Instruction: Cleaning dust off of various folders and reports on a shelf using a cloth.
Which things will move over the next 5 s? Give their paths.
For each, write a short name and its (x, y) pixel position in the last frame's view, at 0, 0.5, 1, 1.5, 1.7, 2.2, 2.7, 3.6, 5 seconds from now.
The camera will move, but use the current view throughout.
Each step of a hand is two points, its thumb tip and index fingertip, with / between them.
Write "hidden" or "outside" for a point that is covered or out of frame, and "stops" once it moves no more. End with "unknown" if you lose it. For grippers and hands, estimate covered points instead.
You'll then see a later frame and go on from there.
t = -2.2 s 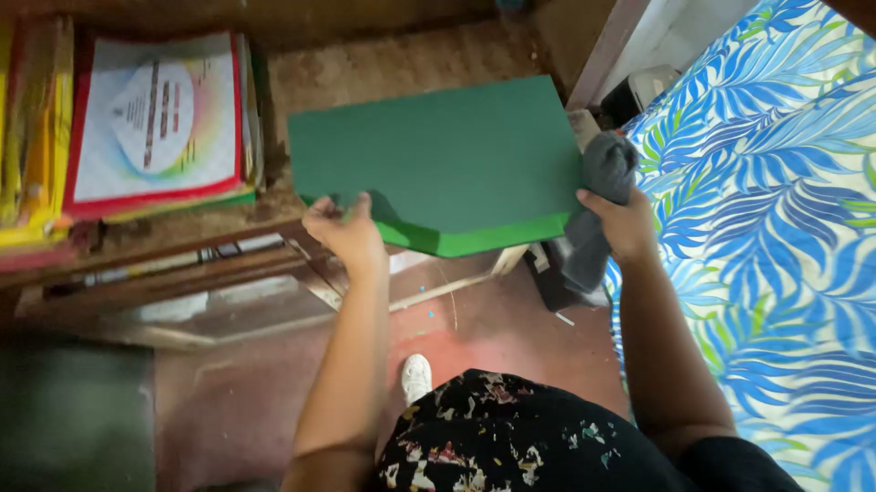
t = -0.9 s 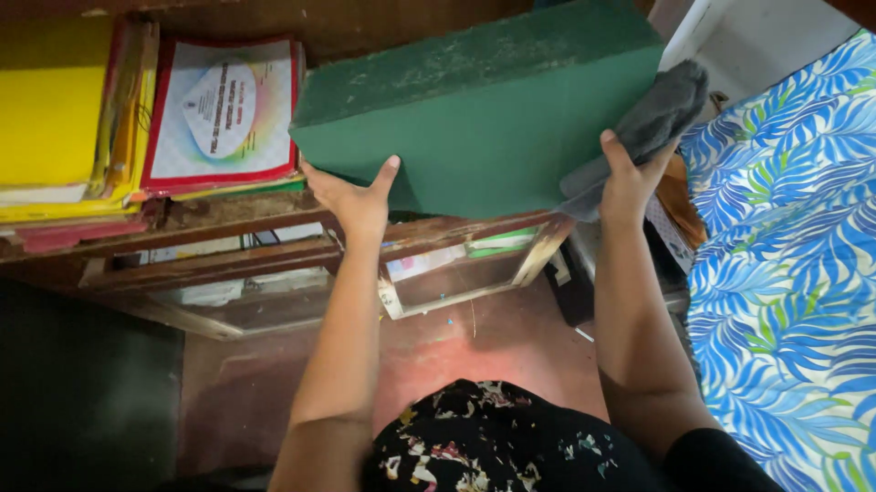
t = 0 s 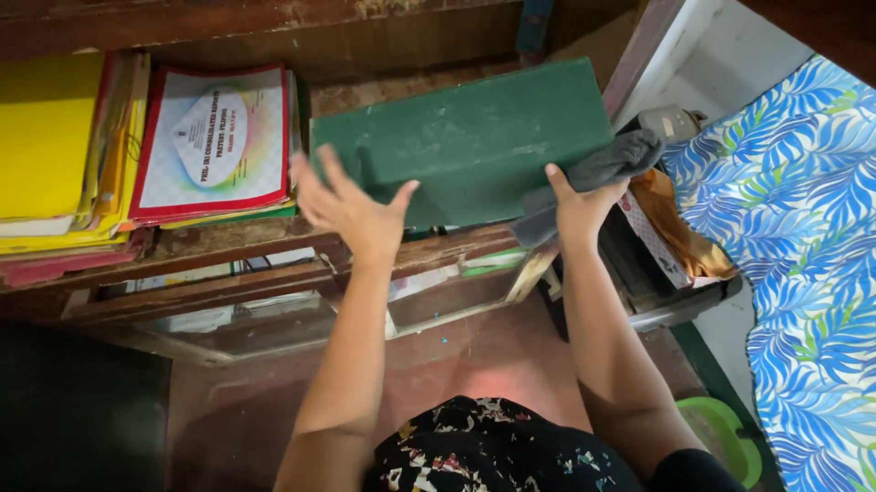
green file holder box: (458, 148) (474, 152) (484, 146) (460, 114) (454, 125) (480, 136) (576, 198) (494, 183) (501, 148)
gray cloth: (591, 178) (609, 199) (571, 229) (499, 273) (492, 270) (541, 203) (637, 244) (552, 145) (525, 247)
left hand: (411, 182)/(324, 144) (410, 186)/(320, 161) (494, 87)/(483, 6) (628, 61)/(623, 39) (599, 54)/(618, 9) (418, 184)/(400, 166) (507, 211)/(515, 178) (493, 310)/(477, 228) (482, 250)/(481, 210)
right hand: (550, 167)/(620, 158) (575, 174)/(629, 161) (591, 192)/(599, 186) (508, 232)/(488, 234) (514, 223)/(484, 231) (535, 182)/(550, 174) (575, 273)/(617, 236) (526, 166)/(546, 132) (536, 263)/(518, 193)

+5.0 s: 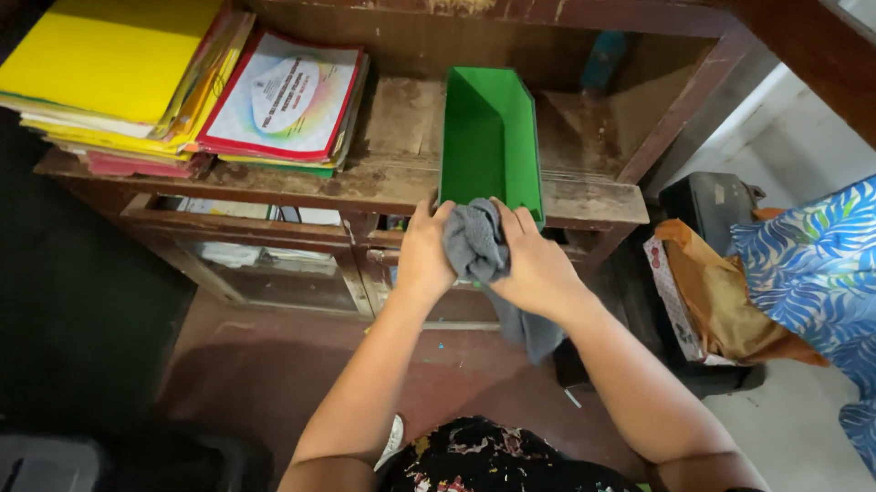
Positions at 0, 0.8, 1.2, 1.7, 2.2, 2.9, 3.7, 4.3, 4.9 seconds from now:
green file holder box: (490, 153) (451, 169) (445, 163) (453, 156) (382, 206) (340, 283) (310, 308) (257, 358) (226, 398)
gray cloth: (486, 257) (565, 181) (522, 202) (513, 224) (428, 243) (365, 270) (325, 285) (298, 321) (260, 377)
left hand: (448, 249)/(457, 209) (446, 256)/(441, 245) (422, 226)/(393, 202) (426, 226)/(422, 193) (349, 266)/(338, 243) (293, 321)/(268, 295) (253, 339)/(219, 313) (210, 375)/(176, 341) (173, 444)/(137, 414)
right hand: (491, 276)/(494, 202) (545, 191)/(593, 141) (516, 219)/(539, 191) (511, 245)/(529, 218) (424, 255)/(441, 237) (368, 286)/(360, 254) (325, 297)/(312, 267) (300, 334)/(293, 288) (272, 394)/(260, 349)

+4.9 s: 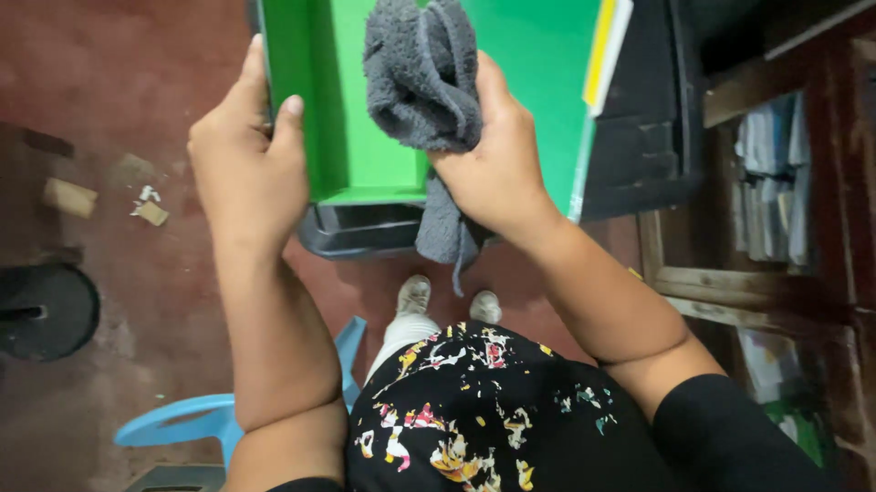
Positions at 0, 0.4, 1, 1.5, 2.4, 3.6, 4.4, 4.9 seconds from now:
green file holder box: (349, 82) (348, 61) (7, 39) (7, 39) (7, 39) (7, 39) (7, 39) hidden
gray cloth: (424, 96) (393, 82) (324, 137) (487, 102) (474, 94) (370, 145) (534, 201) (663, 252)
stack of colored folders: (547, 109) (547, 109) (547, 109) (547, 109) (387, 65) (379, 72) (557, 123) (687, 182)
glossy green folder: (545, 102) (545, 102) (545, 102) (545, 102) (386, 57) (379, 64) (563, 117) (695, 177)
left hand: (290, 109)/(259, 35) (275, 89)/(241, 25) (325, 203)/(258, 62) (425, 189)/(444, 139) (339, 102)/(281, 79) (345, 128)/(270, 87) (549, 198)/(474, 86) (678, 255)/(671, 132)
right hand: (425, 130)/(446, 52) (402, 100)/(425, 12) (386, 174)/(310, 32) (514, 144)/(524, 47) (434, 96)/(462, 59) (417, 135)/(478, 66) (602, 196)/(659, 174) (725, 253)/(867, 262)

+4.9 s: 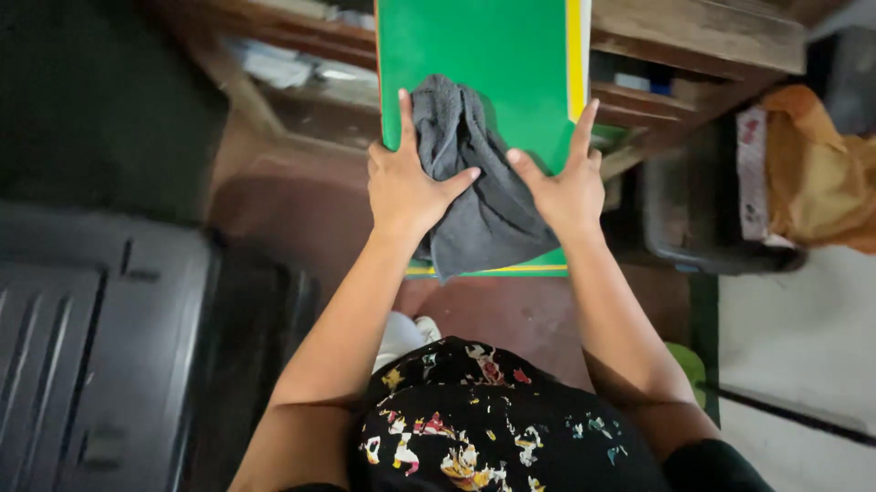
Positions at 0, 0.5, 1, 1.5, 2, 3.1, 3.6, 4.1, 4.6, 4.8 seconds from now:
gray cloth: (468, 178) (531, 163) (571, 142) (618, 125) (643, 150) (631, 126) (582, 151) (731, 178) (647, 116) (692, 95)
stack of colored folders: (482, 123) (552, 105) (595, 85) (628, 73) (585, 82) stops
glossy green folder: (482, 116) (549, 101) (594, 81) (619, 69) (582, 71) (582, 71) (582, 71) (582, 83) (574, 100) (578, 97)
left hand: (477, 173)/(399, 91) (531, 158)/(450, 67) (568, 128)/(533, 65) (597, 116)/(582, 77) (562, 133)/(561, 100) (519, 139)/(489, 72) (512, 132)/(483, 65) (522, 133)/(492, 67) (509, 137)/(484, 82) (511, 128)/(495, 83)
right hand: (511, 152)/(599, 102) (627, 127)/(699, 106) (640, 127)/(705, 119) (657, 159)/(776, 69) (558, 180)/(583, 86) (607, 121)/(620, 65) (557, 161)/(557, 105) (763, 146)/(816, 101) (596, 124)/(599, 74) (645, 91)/(675, 34)

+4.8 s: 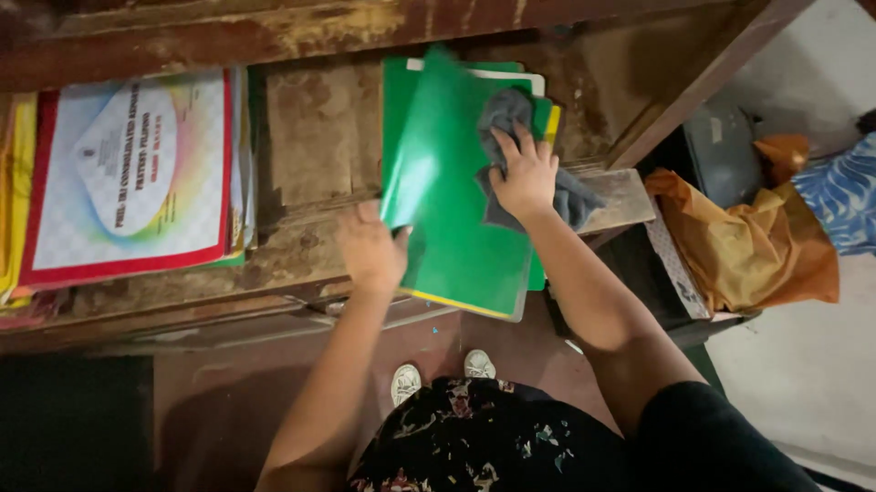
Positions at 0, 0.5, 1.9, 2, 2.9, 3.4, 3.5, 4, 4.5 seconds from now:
gray cloth: (527, 164) (449, 197) (548, 185) (504, 218) (417, 236) (490, 203) (443, 233) (575, 221) (564, 224)
glossy green folder: (458, 191) (447, 237) (461, 226) (466, 227) (484, 186) (473, 183) (475, 181) (461, 183) (465, 181)
left hand: (406, 232)/(376, 206) (360, 211)/(364, 185) (440, 228)/(419, 189) (438, 230)/(419, 190) (357, 228)/(348, 217) (360, 227)/(346, 211) (358, 223)/(348, 212) (358, 224)/(322, 214) (516, 284)/(488, 221)
right hand: (494, 172)/(493, 131) (432, 224)/(406, 179) (515, 185)/(520, 156) (468, 226)/(458, 195) (383, 262)/(356, 227) (453, 214)/(447, 182) (413, 255)/(390, 220) (577, 205)/(576, 170) (567, 206)/(562, 197)

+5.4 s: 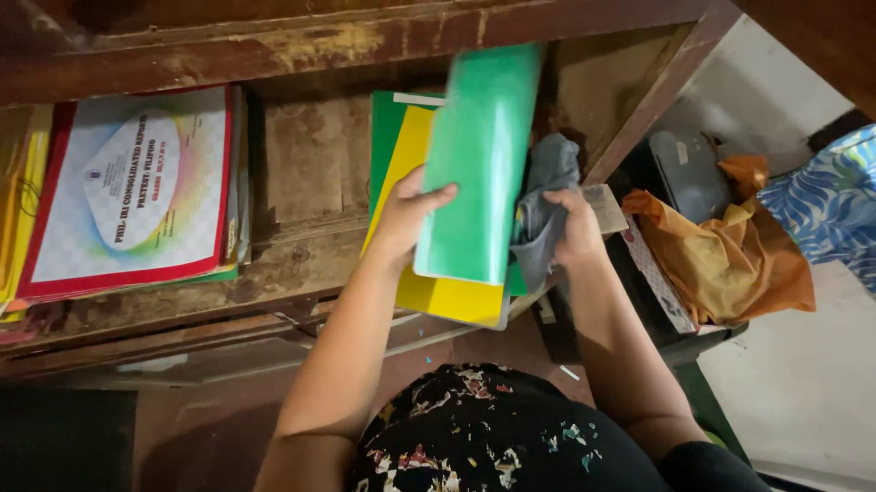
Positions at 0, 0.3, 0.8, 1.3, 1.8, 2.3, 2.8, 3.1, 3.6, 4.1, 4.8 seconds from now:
gray cloth: (543, 205) (579, 194) (471, 236) (458, 211) (464, 188) (564, 150) (421, 246) (504, 216) (433, 231) (447, 272) (463, 239)
glossy green folder: (479, 164) (458, 197) (458, 221) (463, 225) (472, 225) (452, 215) (443, 189) (433, 191) (451, 190) (458, 195) (451, 199)
left hand: (461, 193)/(453, 163) (391, 223)/(386, 204) (394, 244)/(385, 210) (401, 245)/(397, 210) (411, 248)/(398, 213) (394, 245)/(381, 225) (396, 238)/(394, 225) (400, 238)/(397, 218) (396, 239)/(401, 231) (393, 242)/(402, 237) (401, 254)/(397, 239)
right hand: (541, 199)/(543, 179) (582, 179)/(629, 139) (444, 263)/(414, 233) (432, 230)/(403, 202) (434, 204)/(410, 175) (545, 151)/(535, 122) (397, 263)/(379, 225) (491, 221)/(483, 184) (408, 237)/(381, 211) (415, 285)/(395, 263) (459, 229)/(443, 234)

